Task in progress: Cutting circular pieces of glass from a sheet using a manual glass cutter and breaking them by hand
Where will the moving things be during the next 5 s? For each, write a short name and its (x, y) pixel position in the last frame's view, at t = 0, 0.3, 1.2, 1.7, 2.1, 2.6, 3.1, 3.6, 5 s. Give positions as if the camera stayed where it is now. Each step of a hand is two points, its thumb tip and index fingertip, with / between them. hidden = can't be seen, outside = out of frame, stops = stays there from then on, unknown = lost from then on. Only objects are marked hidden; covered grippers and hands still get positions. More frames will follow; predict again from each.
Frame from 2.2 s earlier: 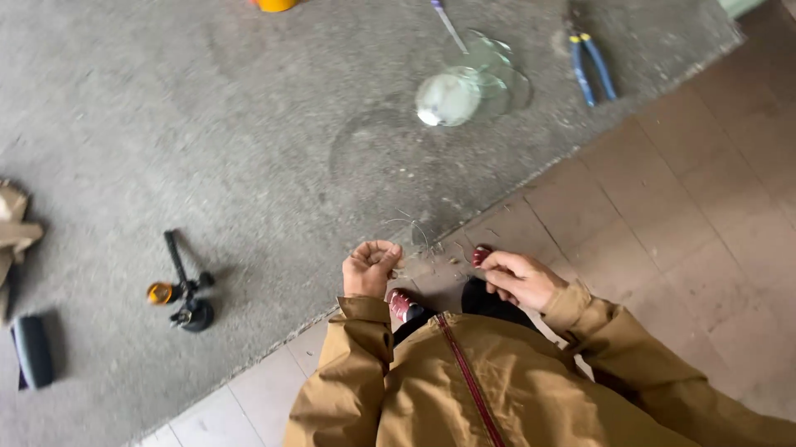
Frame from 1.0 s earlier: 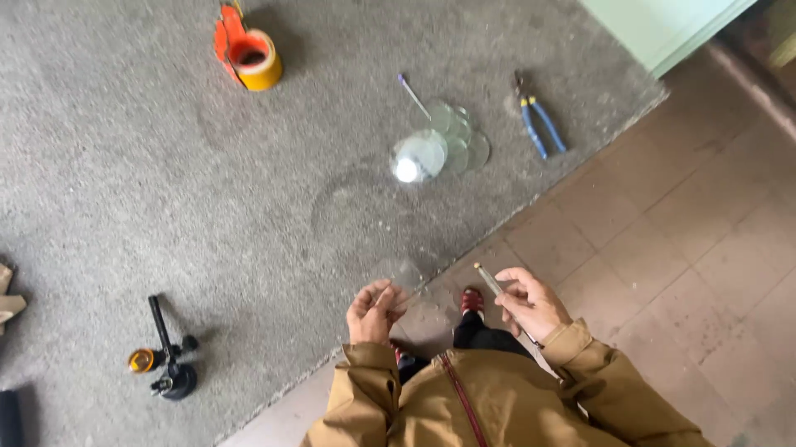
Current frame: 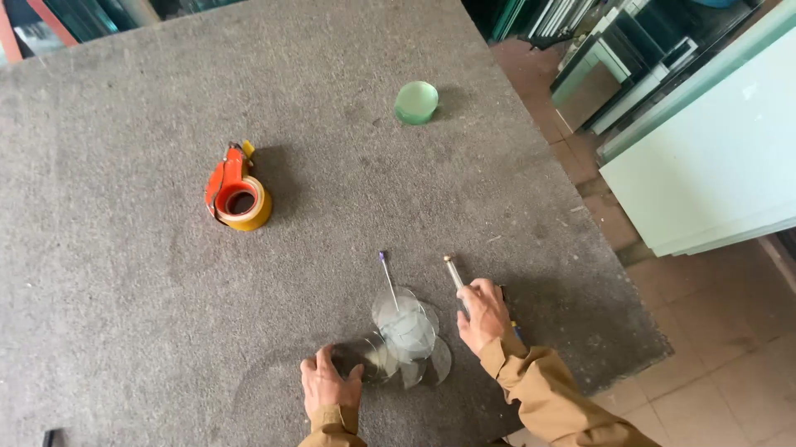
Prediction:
clear glass disc: (353, 363) (358, 353) (372, 356) (290, 373) (290, 375) (290, 375) hidden hidden hidden
clear glass disc: (367, 358) (367, 358) (367, 358) (367, 358) (380, 354) (341, 356) (294, 376) (294, 376) hidden
clear glass disc: hidden hidden hidden (407, 327) (407, 327) (407, 327) (407, 327) (403, 315) (295, 374)
clear glass disc: hidden hidden hidden (400, 310) (400, 310) (400, 310) (400, 310) hidden (412, 330)
left hand: (363, 371)/(331, 352) (388, 394)/(346, 326) (389, 385)/(362, 332) (316, 390)/(274, 355) (407, 382)/(362, 325) (364, 371)/(319, 340) (411, 356)/(363, 298) (422, 336)/(379, 295) (374, 393)/(348, 356)
right hand: (463, 317)/(460, 301) (447, 325)/(451, 311) (405, 310)/(418, 289) (440, 352)/(445, 334) (436, 351)/(441, 334) (439, 345)/(443, 331) (446, 331)/(450, 316) (467, 368)/(472, 352) (419, 348)/(412, 301)

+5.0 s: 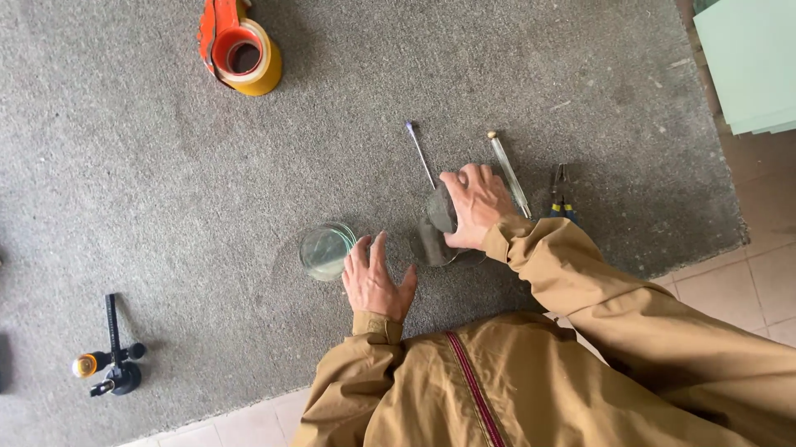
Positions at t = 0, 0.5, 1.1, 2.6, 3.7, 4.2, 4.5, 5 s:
stack of green glass discs: hidden hidden hidden outside outside outside outside (411, 113)
clear glass disc: (450, 209) (396, 257) (328, 249) hidden hidden hidden hidden hidden
clear glass disc: (435, 243) (435, 243) (446, 232) (348, 237) hidden hidden hidden hidden
left hand: (411, 270)/(382, 234) (381, 260)/(379, 259) (313, 263)/(282, 255) (363, 268)/(313, 217) unknown
right hand: (457, 228)/(451, 178) (417, 290)/(422, 225) (444, 251)/(479, 221) (432, 244)/(432, 225) outside outside unknown

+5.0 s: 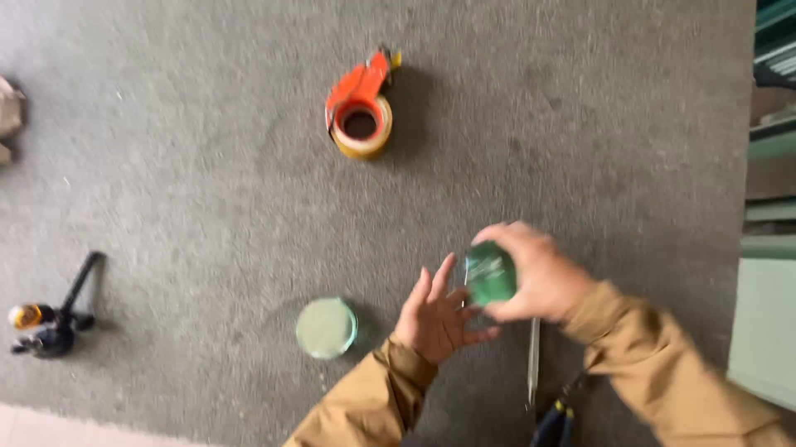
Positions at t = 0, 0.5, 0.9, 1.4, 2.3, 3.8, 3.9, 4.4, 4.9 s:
stack of green glass discs: (491, 274) (370, 408) (309, 439) (246, 444) (260, 438) (254, 436) (258, 433) (240, 439) (239, 438)
left hand: (425, 268)/(457, 253) (355, 423)/(377, 353) (296, 446)/(323, 373) outside/(243, 386) outside/(271, 382) outside/(266, 383) (267, 442)/(275, 380) outside/(246, 386) outside/(248, 377)
right hand: (485, 307)/(474, 246) outside/(381, 369) outside/(322, 407) (326, 366)/(333, 306) outside/(280, 396) outside/(276, 386) outside/(267, 389) (308, 405)/(323, 337) outside/(244, 378)

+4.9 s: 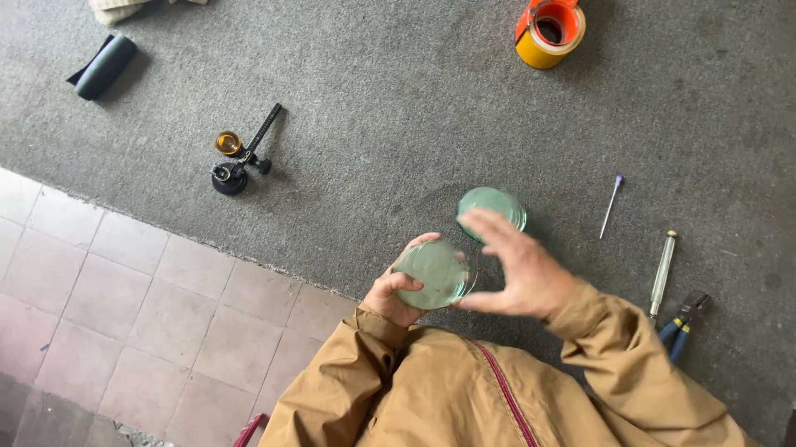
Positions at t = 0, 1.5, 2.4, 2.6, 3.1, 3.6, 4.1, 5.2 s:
stack of green glass discs: (432, 274) (439, 274) (432, 276) (437, 277) (453, 272) (444, 270) (444, 265) (495, 212)
left hand: (427, 284)/(438, 229) (448, 275)/(446, 233) (431, 278)/(439, 234) (443, 279)/(450, 237) (469, 280)/(472, 237) (440, 261)/(460, 231) (427, 260)/(455, 228) (439, 212)/(437, 215)
right hand: (460, 304)/(458, 218) (458, 301)/(447, 229) (489, 242)/(501, 184) (470, 279)/(476, 195) (467, 305)/(473, 228) (493, 282)/(503, 214) (487, 236)/(503, 173) (516, 215)/(547, 180)

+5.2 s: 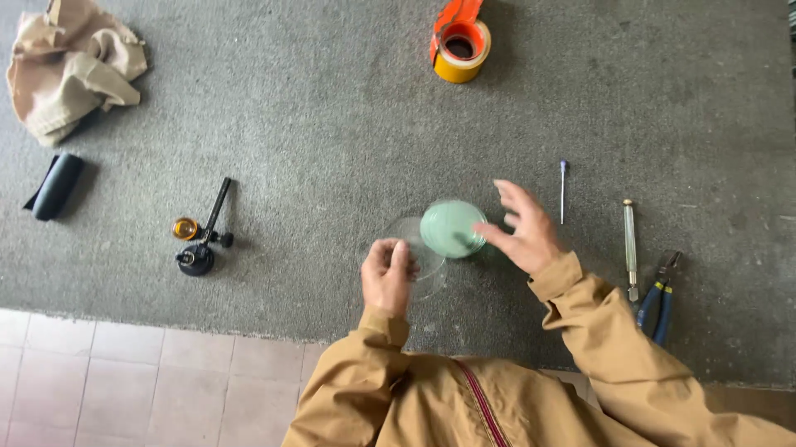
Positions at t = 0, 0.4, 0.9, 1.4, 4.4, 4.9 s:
stack of green glass discs: (453, 228) (465, 232) (456, 232) (449, 233) (672, 105) (664, 109)
left hand: (402, 241)/(402, 244) (450, 224)/(426, 208) unknown
right hand: (471, 228)/(493, 185) (486, 205)/(482, 216) unknown

